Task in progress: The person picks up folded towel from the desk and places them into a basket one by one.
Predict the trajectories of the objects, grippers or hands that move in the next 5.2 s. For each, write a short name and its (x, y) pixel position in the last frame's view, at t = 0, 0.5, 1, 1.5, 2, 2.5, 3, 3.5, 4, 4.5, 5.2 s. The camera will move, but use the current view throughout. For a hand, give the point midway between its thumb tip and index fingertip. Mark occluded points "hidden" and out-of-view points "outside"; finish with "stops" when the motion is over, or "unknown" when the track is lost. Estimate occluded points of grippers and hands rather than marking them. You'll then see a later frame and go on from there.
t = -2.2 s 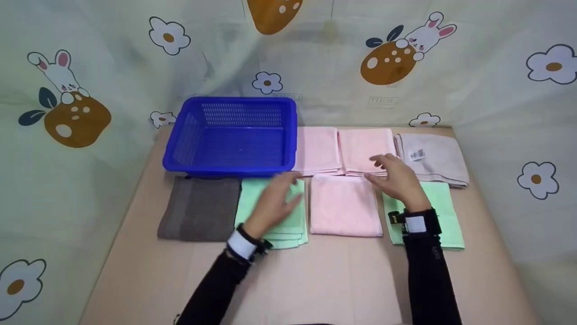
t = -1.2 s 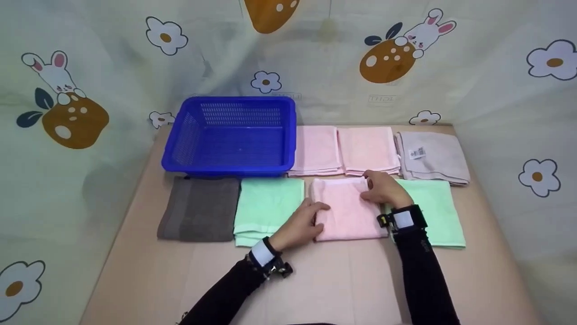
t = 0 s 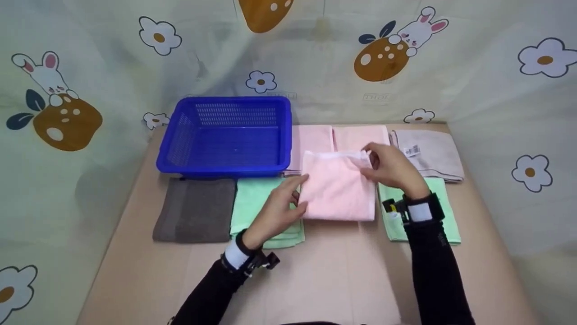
folded pink towel: (338, 186) (301, 152) (259, 127) (245, 140) (251, 148) (248, 148) stops
left hand: (305, 191) (265, 158) (225, 133) (215, 144) (223, 156) (224, 167) (226, 167) (225, 166) (225, 156) (225, 154) (239, 201)
right hand: (357, 167) (319, 131) (281, 108) (263, 120) (265, 130) (264, 142) (267, 144) (268, 144) (263, 142) (269, 134) (293, 186)

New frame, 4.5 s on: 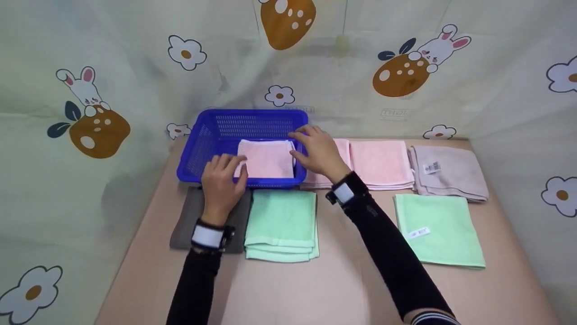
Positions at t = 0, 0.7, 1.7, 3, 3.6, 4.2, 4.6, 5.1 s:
folded green towel: (282, 225) (282, 225) (301, 227) (310, 226) (311, 201) (295, 186) (280, 161) (271, 144)
left hand: (242, 165) (254, 212) (279, 215) (287, 222) (281, 206) (264, 186) (252, 157) (246, 139)
right hand: (286, 147) (309, 200) (318, 210) (323, 205) (330, 190) (317, 165) (306, 141) (295, 120)

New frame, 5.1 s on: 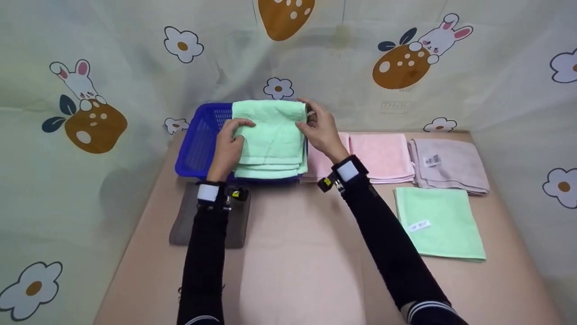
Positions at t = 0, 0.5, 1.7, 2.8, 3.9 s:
folded green towel: (270, 138) (265, 141) (267, 150) stops
left hand: (244, 133) (242, 139) (245, 156) (245, 155) (193, 173)
right hand: (294, 114) (281, 125) (281, 161) (284, 160) (293, 141)

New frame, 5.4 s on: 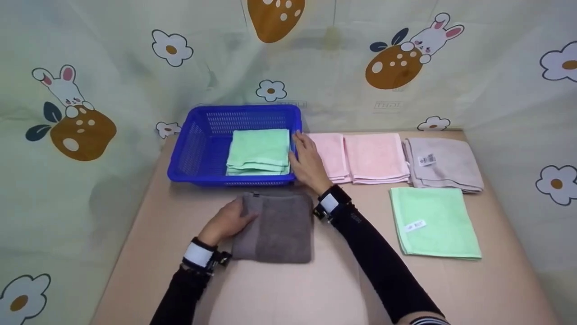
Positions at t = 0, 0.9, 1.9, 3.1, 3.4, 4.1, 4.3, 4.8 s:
folded dark gray towel: (274, 227) (301, 226) (300, 225) (302, 225) (304, 225) (288, 178) (275, 158) (255, 131)
left hand: (248, 205) (273, 205) (275, 209) (271, 206) (272, 208) (252, 167) (241, 145) (222, 116)
right hand: (289, 145) (287, 147) (318, 212) (318, 211) (318, 206) (311, 163) (300, 144) (278, 118)

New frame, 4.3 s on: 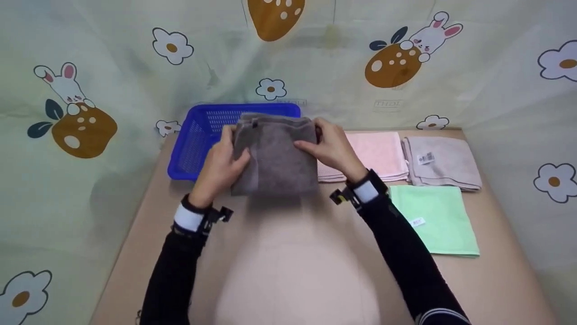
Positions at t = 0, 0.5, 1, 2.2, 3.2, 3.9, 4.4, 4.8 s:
folded dark gray towel: (275, 155) (255, 129) (254, 146) stops
folded pink towel: (325, 171) (325, 171) (325, 171) (325, 171) (325, 171) (325, 171) (318, 156) (317, 161)
left hand: (241, 143) (222, 114) (231, 131) (258, 154) (239, 156) (238, 160) stops
right hand: (299, 142) (278, 116) (273, 130) (274, 150) (276, 141) (301, 134) (315, 154) (313, 162)

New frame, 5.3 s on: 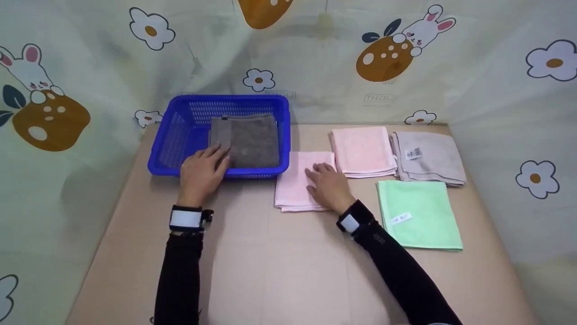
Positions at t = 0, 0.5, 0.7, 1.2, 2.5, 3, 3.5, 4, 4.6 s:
folded pink towel: (305, 181) (308, 207) (308, 208) (310, 208) (317, 198) (305, 169) (270, 141) (247, 132) (246, 138)
left hand: (225, 155) (225, 156) (224, 156) (250, 194) (285, 193) (265, 155) (245, 142) (222, 133) (227, 139)
right hand: (304, 181) (306, 208) (305, 209) (333, 198) (347, 196) (331, 165) (297, 134) (271, 126) (264, 136)

